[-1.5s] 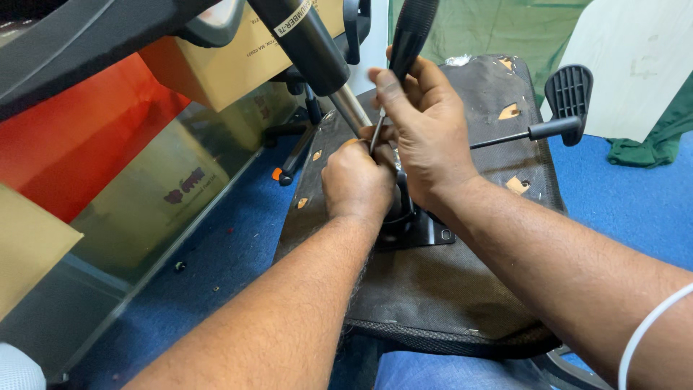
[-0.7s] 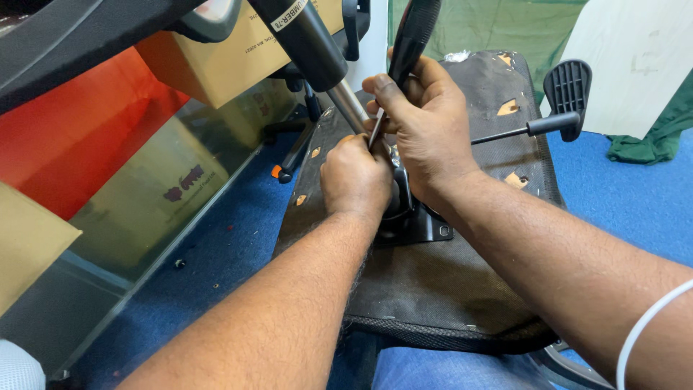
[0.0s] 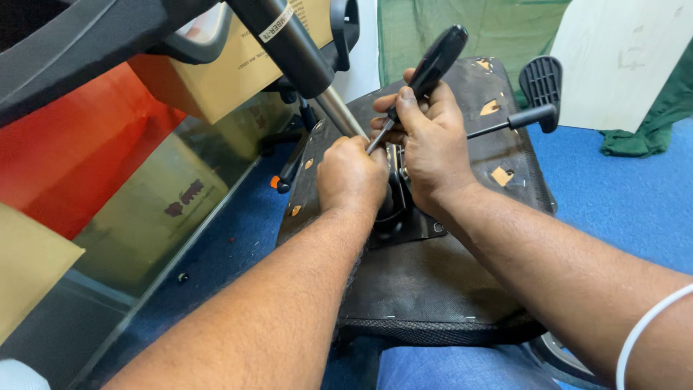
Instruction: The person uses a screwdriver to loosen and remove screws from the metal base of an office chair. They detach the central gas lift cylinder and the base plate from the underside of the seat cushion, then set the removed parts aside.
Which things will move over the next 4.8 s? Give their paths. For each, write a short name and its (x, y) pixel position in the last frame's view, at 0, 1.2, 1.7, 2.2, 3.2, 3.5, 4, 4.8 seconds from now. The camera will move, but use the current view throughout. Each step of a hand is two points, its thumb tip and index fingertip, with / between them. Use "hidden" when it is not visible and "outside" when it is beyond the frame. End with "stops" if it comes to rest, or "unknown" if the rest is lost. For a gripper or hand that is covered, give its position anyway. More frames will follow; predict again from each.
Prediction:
black-handled screwdriver: (415, 90) (477, 168) (483, 195) (522, 201) (544, 203) (540, 205) (539, 204) (590, 101)
metal chair base plate with gas lift cylinder, knob and lever: (388, 186) (415, 182) (430, 190) (452, 196) (462, 207) (454, 210) (456, 210) (459, 214)
black chair seat cushion: (417, 208) (411, 215) (419, 224) (425, 224) (421, 223) (416, 228) (414, 241) (412, 247)
left hand: (378, 145)/(372, 150) (435, 174)/(406, 153) (451, 182)/(428, 164) (489, 188)/(466, 162) (440, 161)/(435, 160) (333, 199)/(287, 214) (323, 240)/(278, 261) (560, 230)/(506, 159)
right hand: (408, 91)/(405, 78) (459, 150)/(472, 147) (457, 183)/(462, 168) (493, 195)/(495, 174) (513, 206)/(513, 175) (510, 211)/(510, 177) (503, 204)/(500, 186) (576, 51)/(565, 79)

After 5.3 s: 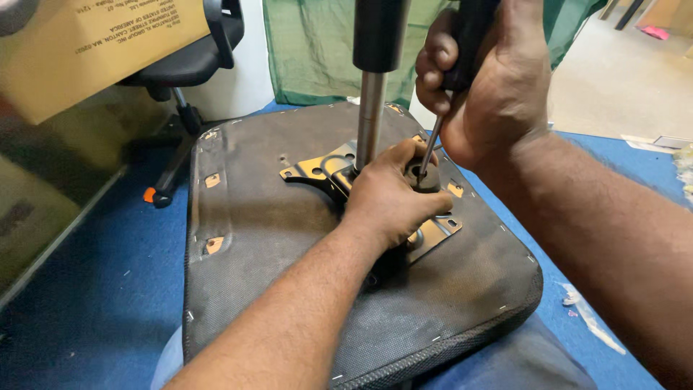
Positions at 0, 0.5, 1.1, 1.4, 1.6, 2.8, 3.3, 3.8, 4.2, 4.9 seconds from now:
black-handled screwdriver: (457, 81) (427, 59) (417, 62) (420, 76) (423, 80) (410, 98) (435, 91) (404, 156) (401, 150) (406, 135)
metal chair base plate with gas lift cylinder, knob and lever: (379, 197) (362, 199) (354, 196) (354, 196) (352, 200) (367, 203) (357, 206) (358, 202) stops
left hand: (448, 201)/(428, 167) (431, 174)/(405, 151) (419, 181)/(398, 160) (415, 181)/(396, 160) (413, 178)/(394, 161) (438, 195)/(417, 177) (423, 184)/(395, 167) (429, 178)/(407, 161) (425, 185)/(401, 160) (436, 182)/(425, 153)
right hand: outside/(463, 23) outside/(431, 36) outside/(404, 25) (383, 57)/(401, 63) (395, 65)/(403, 64) (388, 99)/(392, 90) (413, 88)/(419, 76) (392, 161)/(382, 159) (381, 173)/(374, 154) (388, 172)/(388, 144)

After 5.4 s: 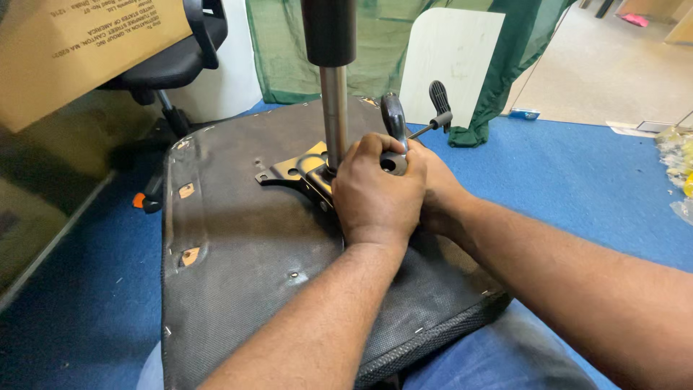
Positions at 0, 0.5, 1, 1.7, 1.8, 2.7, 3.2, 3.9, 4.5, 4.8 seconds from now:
black-handled screwdriver: (401, 139) (440, 50) (424, 52) (396, 53) (404, 52) (384, 59) (389, 54) (418, 44) (417, 53) (449, 49)
metal chair base plate with gas lift cylinder, knob and lever: (353, 197) (355, 188) (355, 185) stops
left hand: (410, 151)/(393, 152) (398, 134)/(412, 137) (402, 149)/(409, 138) (413, 122)/(400, 136) (419, 113)/(402, 131) (407, 125)/(398, 136) (409, 130)/(396, 138) (414, 113)/(400, 138) (413, 118)/(403, 134) (413, 124)/(404, 137)
right hand: (382, 164)/(381, 145) outside/(438, 3) outside/(414, 4) (416, 40)/(390, 24) (410, 42)/(392, 15) (398, 57)/(377, 32) (399, 53)/(378, 36) (409, 28)/(397, 14) (440, 33)/(404, 13) (419, 33)/(419, 3)

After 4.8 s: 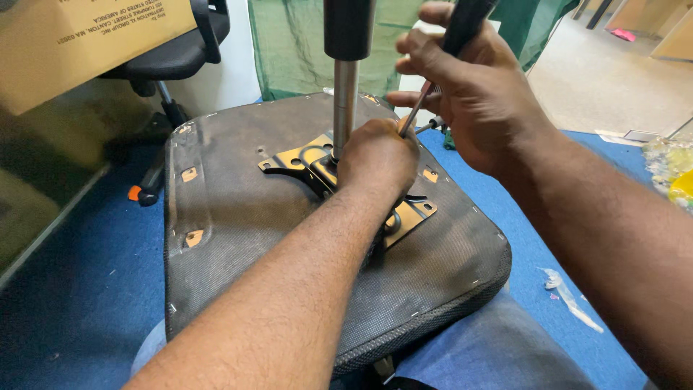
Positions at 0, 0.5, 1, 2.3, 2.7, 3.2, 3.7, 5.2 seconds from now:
black-handled screwdriver: (445, 56) (426, 53) (425, 56) (408, 55) (413, 59) (411, 59) (412, 58) (403, 53)
left hand: (409, 128)/(400, 141) (405, 130)/(395, 147) (408, 117)/(395, 140) (411, 127)/(402, 134) (408, 114)/(400, 134) (407, 122)/(403, 142) stops
right hand: (417, 40)/(417, 13) (419, 31)/(404, 7) (423, 28)/(399, 6) (419, 47)/(399, 25) (431, 35)/(407, 21) (411, 39)/(400, 22) (402, 43)/(402, 21) (438, 39)/(404, 33)

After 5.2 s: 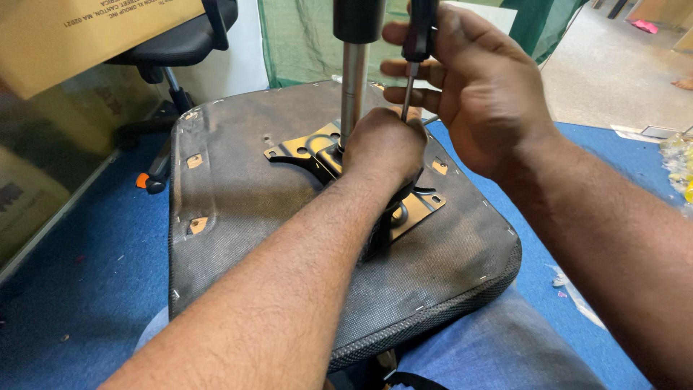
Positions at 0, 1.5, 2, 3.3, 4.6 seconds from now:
black-handled screwdriver: (418, 41) (253, 54) (218, 56) (209, 57) (228, 56)
metal chair base plate with gas lift cylinder, knob and lever: (361, 174) (285, 212) (262, 216) (251, 222) (247, 216)
left hand: (417, 118)/(400, 135) (283, 125)/(299, 148) (258, 129)/(274, 146) (249, 135)/(261, 160) (248, 137)/(261, 156)
right hand: (455, 27)/(420, 21) (268, 20)/(253, 34) (230, 15)/(198, 17) (226, 25)/(187, 24) (252, 24)/(207, 22)

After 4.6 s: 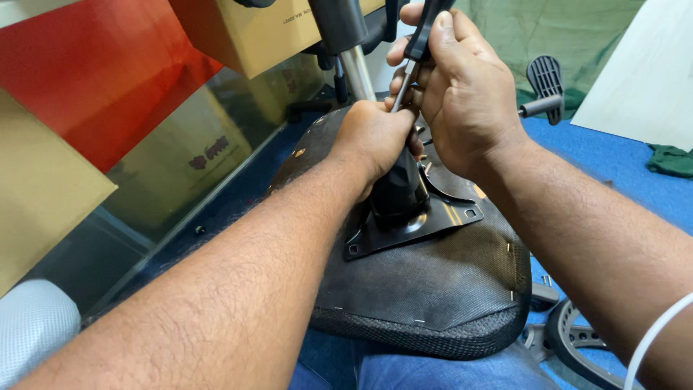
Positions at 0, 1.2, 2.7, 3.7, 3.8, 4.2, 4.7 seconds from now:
black-handled screwdriver: (419, 46) (689, 27) outside outside (691, 123) (631, 53) (572, 59)
metal chair base plate with gas lift cylinder, knob and lever: (392, 186) (493, 205) (554, 199) (505, 185) (497, 185) (483, 193) (491, 180)
black chair seat cushion: (390, 222) (390, 222) (390, 222) (390, 222) (390, 222) (471, 231) (473, 225)
left hand: (411, 119)/(416, 137) (593, 135)/(572, 142) outside/(677, 152) (559, 195)/(579, 141) (544, 194)/(563, 136) (544, 202)/(548, 144) (554, 213)/(516, 141)
right hand: (449, 17)/(410, 17) outside outside outside/(682, 107) (671, 87)/(649, 111) (662, 10)/(637, 20) (559, 57)/(583, 38)

